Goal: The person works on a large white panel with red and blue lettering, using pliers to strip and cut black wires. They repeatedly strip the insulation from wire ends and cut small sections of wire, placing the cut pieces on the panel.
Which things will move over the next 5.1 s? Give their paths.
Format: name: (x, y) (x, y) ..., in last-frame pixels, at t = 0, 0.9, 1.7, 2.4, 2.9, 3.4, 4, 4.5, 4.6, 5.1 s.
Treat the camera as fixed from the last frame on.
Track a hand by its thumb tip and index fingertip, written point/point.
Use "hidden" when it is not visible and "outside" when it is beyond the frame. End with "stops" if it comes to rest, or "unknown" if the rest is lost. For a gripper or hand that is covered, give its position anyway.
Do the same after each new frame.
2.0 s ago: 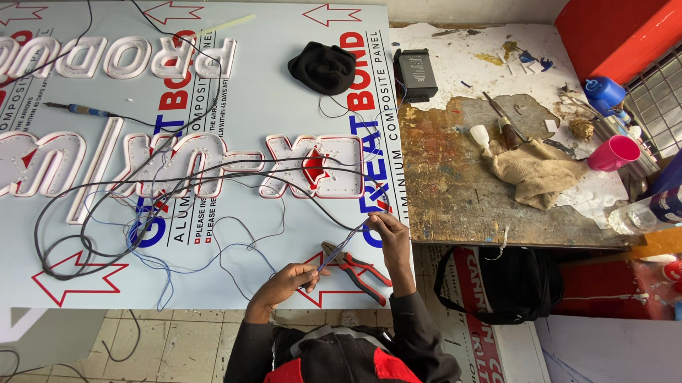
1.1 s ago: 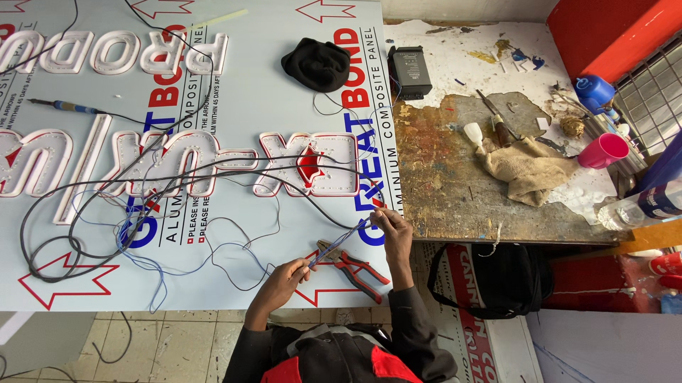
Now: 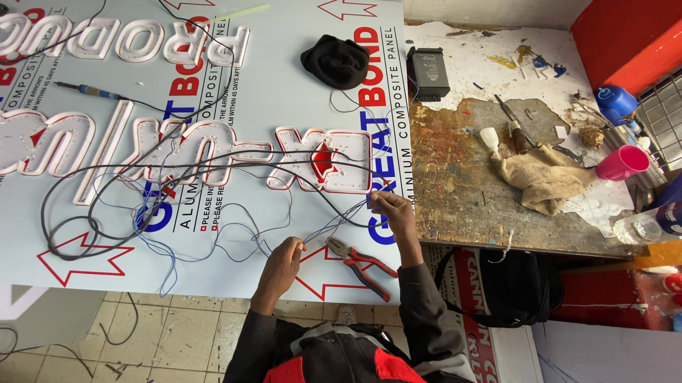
red-handled pliers: (357, 262) (355, 261) (333, 253) (329, 260) (329, 256) (322, 249) (325, 246) (324, 252) stops
thin blue wire: (330, 226) (315, 228) (289, 219) stops
left hand: (299, 245)/(306, 250) (304, 238)/(309, 236) (294, 227)/(300, 230) (302, 225)/(305, 230) (307, 229)/(308, 235) (305, 236)/(307, 242) (308, 235)/(310, 239) stops
right hand: (372, 194)/(371, 193) (359, 292)/(368, 271) (346, 287)/(333, 274) (328, 278)/(321, 271) (336, 274)/(343, 272) (326, 265)/(325, 259) (318, 263)/(321, 257) (322, 269)/(318, 257) (324, 268)/(318, 258) (327, 269)/(321, 268)

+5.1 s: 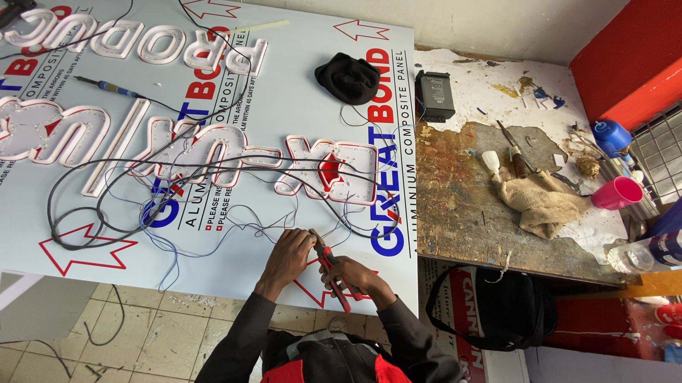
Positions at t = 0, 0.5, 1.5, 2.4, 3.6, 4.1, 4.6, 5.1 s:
red-handled pliers: (327, 263) (336, 259) (356, 279) stops
thin blue wire: (294, 228) (297, 225) (298, 226) (330, 240) (315, 233) (305, 230) (313, 235) (311, 234)
left hand: (314, 243)/(315, 243) (322, 238)/(320, 242) (309, 231)/(309, 233) (327, 240)/(331, 238) (292, 244)/(294, 243) (301, 237)/(301, 235) (303, 241)/(303, 240) (298, 240)/(298, 243)
right hand: (327, 276)/(320, 275) (333, 275)/(329, 269) (368, 276)/(357, 270) (348, 232)/(344, 233) (370, 207)/(370, 207) (349, 235)/(349, 239) (346, 233)/(341, 227) (334, 229)/(333, 226)

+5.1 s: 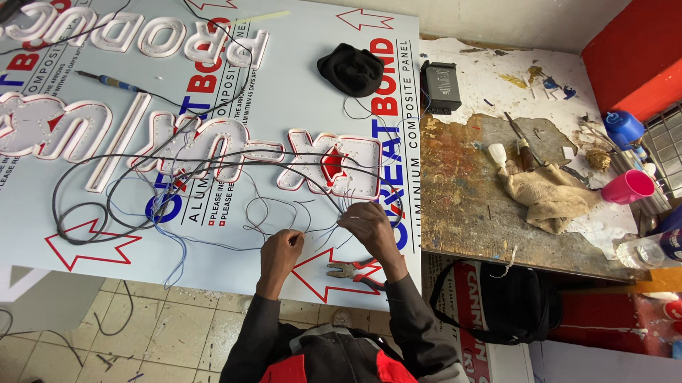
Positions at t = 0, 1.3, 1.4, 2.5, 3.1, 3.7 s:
thin blue wire: (315, 230) (305, 224) (304, 223) (311, 245) (323, 235) (327, 235)
left hand: (302, 236)/(302, 239) (317, 224)/(302, 236) (316, 223)/(303, 232) (305, 233)/(310, 226) (317, 244)/(328, 233) (325, 238)/(333, 243)
right hand: (339, 225)/(337, 223) (377, 249)/(371, 250) (366, 257)/(369, 261) (328, 286)/(314, 279) (336, 223)/(325, 224) (334, 227)/(328, 232)

